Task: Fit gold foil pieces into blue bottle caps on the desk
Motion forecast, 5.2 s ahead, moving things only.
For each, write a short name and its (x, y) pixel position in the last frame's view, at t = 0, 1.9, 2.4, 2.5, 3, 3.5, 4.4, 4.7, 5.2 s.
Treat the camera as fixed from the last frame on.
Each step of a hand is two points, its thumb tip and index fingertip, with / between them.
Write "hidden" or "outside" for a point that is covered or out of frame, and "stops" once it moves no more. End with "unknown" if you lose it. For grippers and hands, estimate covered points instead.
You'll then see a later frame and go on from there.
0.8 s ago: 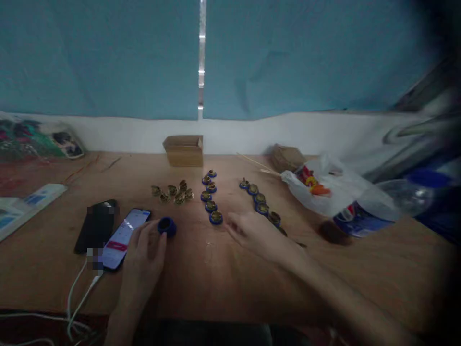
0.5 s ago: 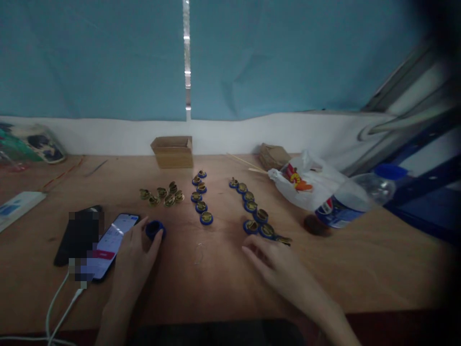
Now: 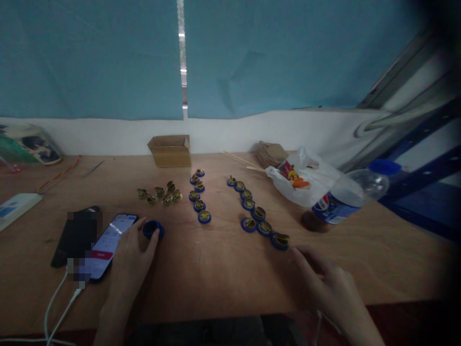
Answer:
blue plastic cap ring: (151, 228) (175, 277) (165, 271) (169, 268) (212, 281) (218, 283) (219, 290) (216, 287) (217, 284)
gold foil piece: (176, 195) (177, 194) (175, 187) (192, 189) (244, 267) (218, 287) (219, 295) (216, 288) (219, 288)
left hand: (158, 230)/(146, 218) (175, 286)/(171, 271) (167, 282)/(160, 266) (169, 279)/(164, 264) (211, 291)/(205, 273) (217, 296)/(210, 276) (204, 292)/(208, 273) (202, 285)/(205, 271) (212, 296)/(213, 274)
right hand: (295, 254)/(292, 256) (174, 199)/(173, 191) (177, 191)/(175, 185) (190, 195)/(185, 185) (237, 269)/(234, 254) (229, 317)/(220, 271) (232, 288)/(223, 269) (230, 283)/(222, 264) (228, 285)/(221, 269)

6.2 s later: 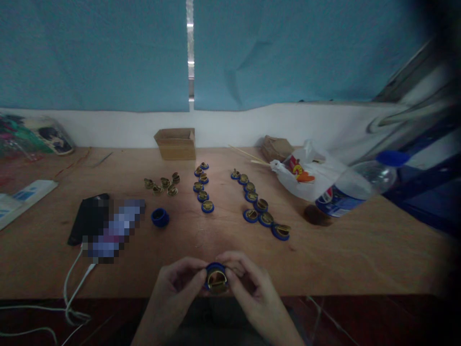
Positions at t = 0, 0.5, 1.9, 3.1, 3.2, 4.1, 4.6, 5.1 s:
blue plastic cap ring: (216, 276) (213, 261) (169, 248) (171, 251) (171, 252) (199, 262) stops
gold foil piece: (217, 281) (216, 264) (169, 249) (170, 251) (171, 252) (196, 262) (196, 266) (197, 266)
left hand: (210, 269)/(213, 271) (207, 261)/(208, 257) (176, 253)/(162, 235) (178, 256)/(163, 239) (179, 257)/(162, 238) (203, 274)/(196, 247) (201, 275)/(200, 252) (196, 274)/(197, 263)
right hand: (225, 267)/(217, 263) (224, 276)/(221, 264) (210, 243)/(210, 248) (202, 244)/(191, 237) (202, 242)/(190, 235) (207, 256)/(208, 259) (206, 261)/(209, 265) (203, 266)/(208, 266)

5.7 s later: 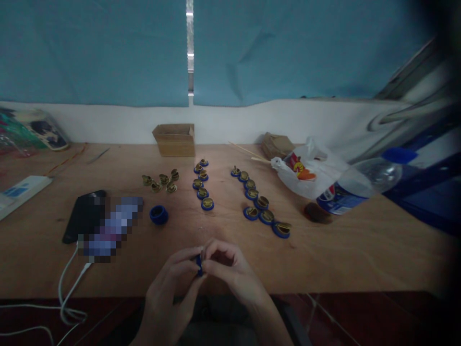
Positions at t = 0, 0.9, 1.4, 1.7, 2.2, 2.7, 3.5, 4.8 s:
blue plastic cap ring: (200, 264) (204, 268) (208, 262) (201, 258) (196, 258) (200, 261) (213, 216) (215, 215)
gold foil piece: (200, 264) (209, 272) (211, 262) (203, 258) (193, 260) (200, 261) hidden (215, 214)
left hand: (196, 273)/(198, 269) (202, 269)/(207, 254) (208, 271)/(208, 251) (204, 271)/(199, 248) (197, 264)/(200, 252) (200, 269)/(205, 242) (172, 252)/(178, 241) (176, 258)/(183, 249)
right hand: (203, 264)/(208, 265) (208, 254)/(214, 271) (219, 253)/(220, 256) (213, 280)/(205, 280) (216, 265)/(213, 266) (205, 270)/(202, 276) (218, 210)/(215, 209) (198, 235)/(202, 237)

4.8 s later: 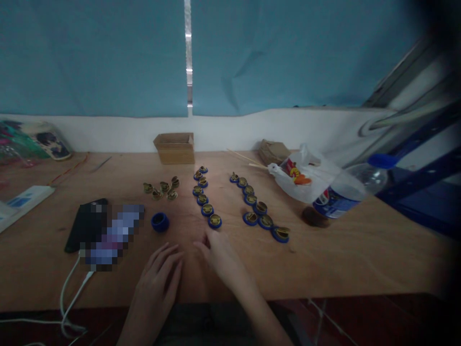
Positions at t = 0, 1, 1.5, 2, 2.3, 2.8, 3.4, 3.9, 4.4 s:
blue cap with gold insert: (234, 178) (236, 174) (241, 189) (218, 248) (217, 251) (221, 257) (224, 256) (221, 254) (213, 255)
left hand: (177, 265)/(184, 256) (247, 174)/(244, 171) (236, 179)/(243, 184) (211, 242)/(216, 238) (210, 250)/(213, 238) (219, 256)/(218, 243) (219, 256)/(218, 243) (218, 254)/(216, 241) (201, 251)/(212, 243)

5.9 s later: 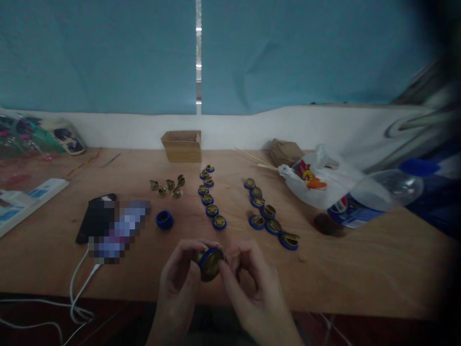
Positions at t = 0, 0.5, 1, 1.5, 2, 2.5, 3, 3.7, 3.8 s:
blue cap with gold insert: (210, 263) (205, 251) (211, 259) (212, 250) (213, 233) stops
blue plastic cap ring: (164, 218) (164, 218) (164, 218) (164, 218) (164, 218) (164, 219) (168, 219) (196, 258) (186, 245)
left hand: (201, 258)/(208, 252) (207, 256)/(203, 239) (213, 263)/(217, 241) (211, 257)/(206, 235) (190, 248)/(189, 234) (170, 221)/(161, 210) (174, 226)/(167, 213) (196, 263)/(195, 249) (189, 250)/(185, 235)
right hand: (224, 262)/(226, 264) (224, 248)/(225, 252) (240, 254)/(237, 259) (226, 256)/(223, 265) (244, 253)/(241, 262) (244, 258)/(242, 266) (243, 258)/(240, 266) (235, 259)/(232, 268) (235, 259)/(233, 268)

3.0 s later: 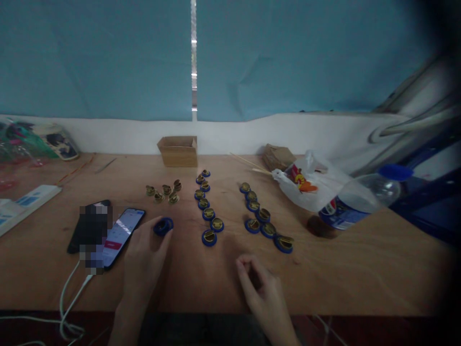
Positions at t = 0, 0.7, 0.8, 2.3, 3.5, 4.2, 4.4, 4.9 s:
blue plastic cap ring: (164, 225) (192, 265) (182, 251) (179, 197) (231, 264) (233, 269) stops
gold foil piece: (174, 198) (174, 198) (174, 198) (175, 192) (228, 269) (229, 273) (229, 278) (230, 272)
left hand: (170, 232)/(163, 219) (192, 269)/(191, 255) (185, 256)/(181, 240) (180, 195)/(180, 189) (221, 271)/(229, 274) (215, 273)/(229, 279) (213, 274)/(227, 284) (216, 272)/(228, 271)
right hand: (239, 262)/(236, 271) (231, 263)/(229, 273) (231, 263)/(229, 273) (232, 272)/(230, 284) (233, 277)/(226, 266) (238, 275)/(226, 271) (235, 278)/(223, 275) (236, 269)/(222, 267)

